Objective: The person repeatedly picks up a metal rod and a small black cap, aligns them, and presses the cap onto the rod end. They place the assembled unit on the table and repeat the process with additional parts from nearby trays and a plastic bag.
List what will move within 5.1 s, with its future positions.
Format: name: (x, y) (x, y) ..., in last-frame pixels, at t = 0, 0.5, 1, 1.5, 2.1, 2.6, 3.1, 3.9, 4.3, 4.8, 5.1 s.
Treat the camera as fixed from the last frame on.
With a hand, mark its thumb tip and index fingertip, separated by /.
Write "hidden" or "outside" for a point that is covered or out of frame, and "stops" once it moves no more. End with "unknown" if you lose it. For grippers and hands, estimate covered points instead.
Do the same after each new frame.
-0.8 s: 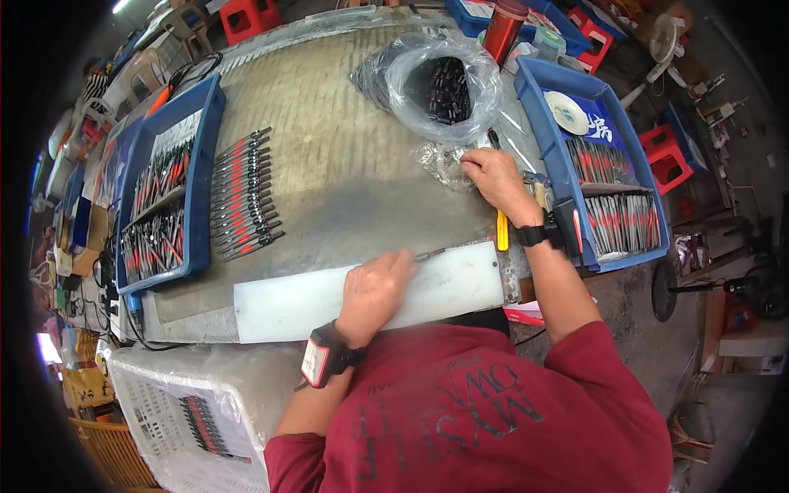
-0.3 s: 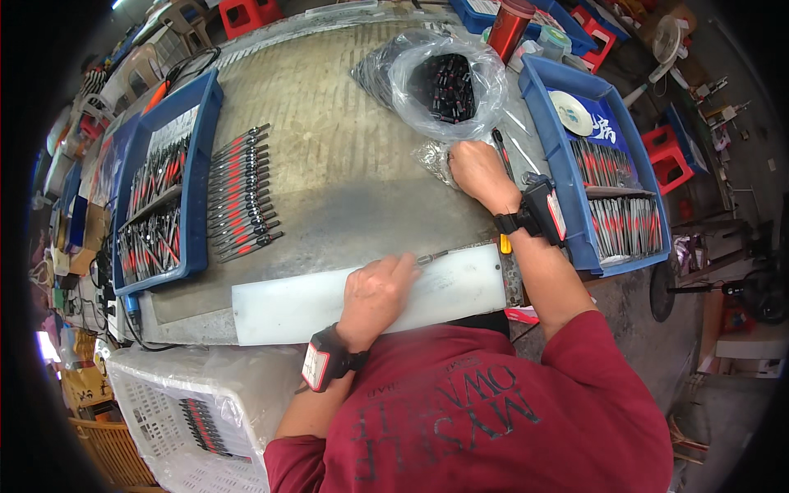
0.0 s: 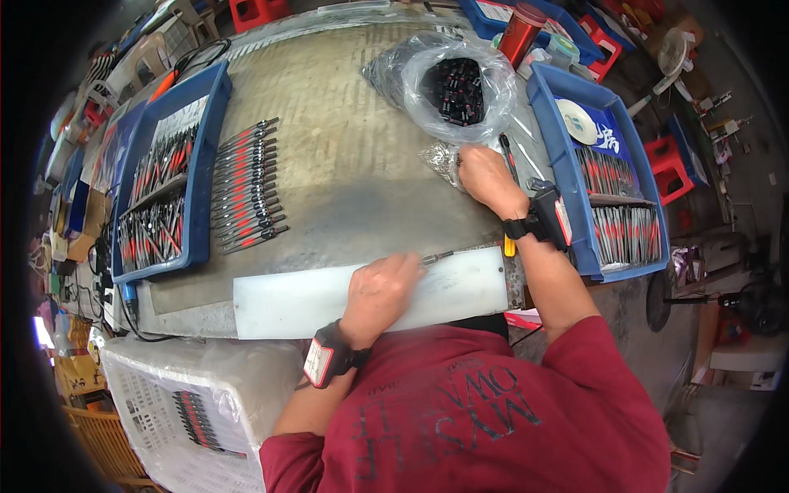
right hand: (466, 164)/(466, 163) (447, 224)/(446, 224) (443, 251)/(443, 250) (449, 253)/(448, 249) (448, 254)/(447, 251) (447, 255)/(447, 254) (457, 223)/(457, 214) (460, 163)/(463, 165) (469, 182)/(471, 180) (470, 221)/(471, 218) (467, 218)/(472, 216)

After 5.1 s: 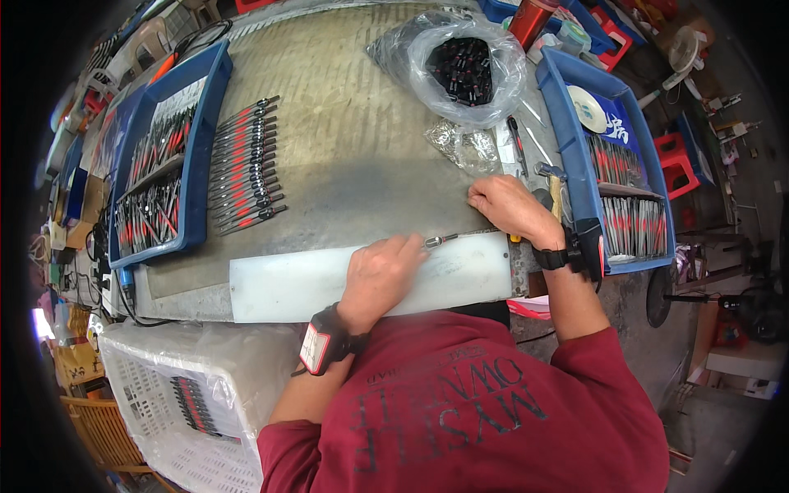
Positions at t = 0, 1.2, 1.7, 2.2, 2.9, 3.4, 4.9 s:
right hand: (472, 201)/(477, 199) (449, 232)/(447, 230) (454, 237)/(453, 235) (453, 245)/(452, 243) (449, 242)/(458, 229) (441, 243)/(436, 241) (444, 235)/(444, 238)

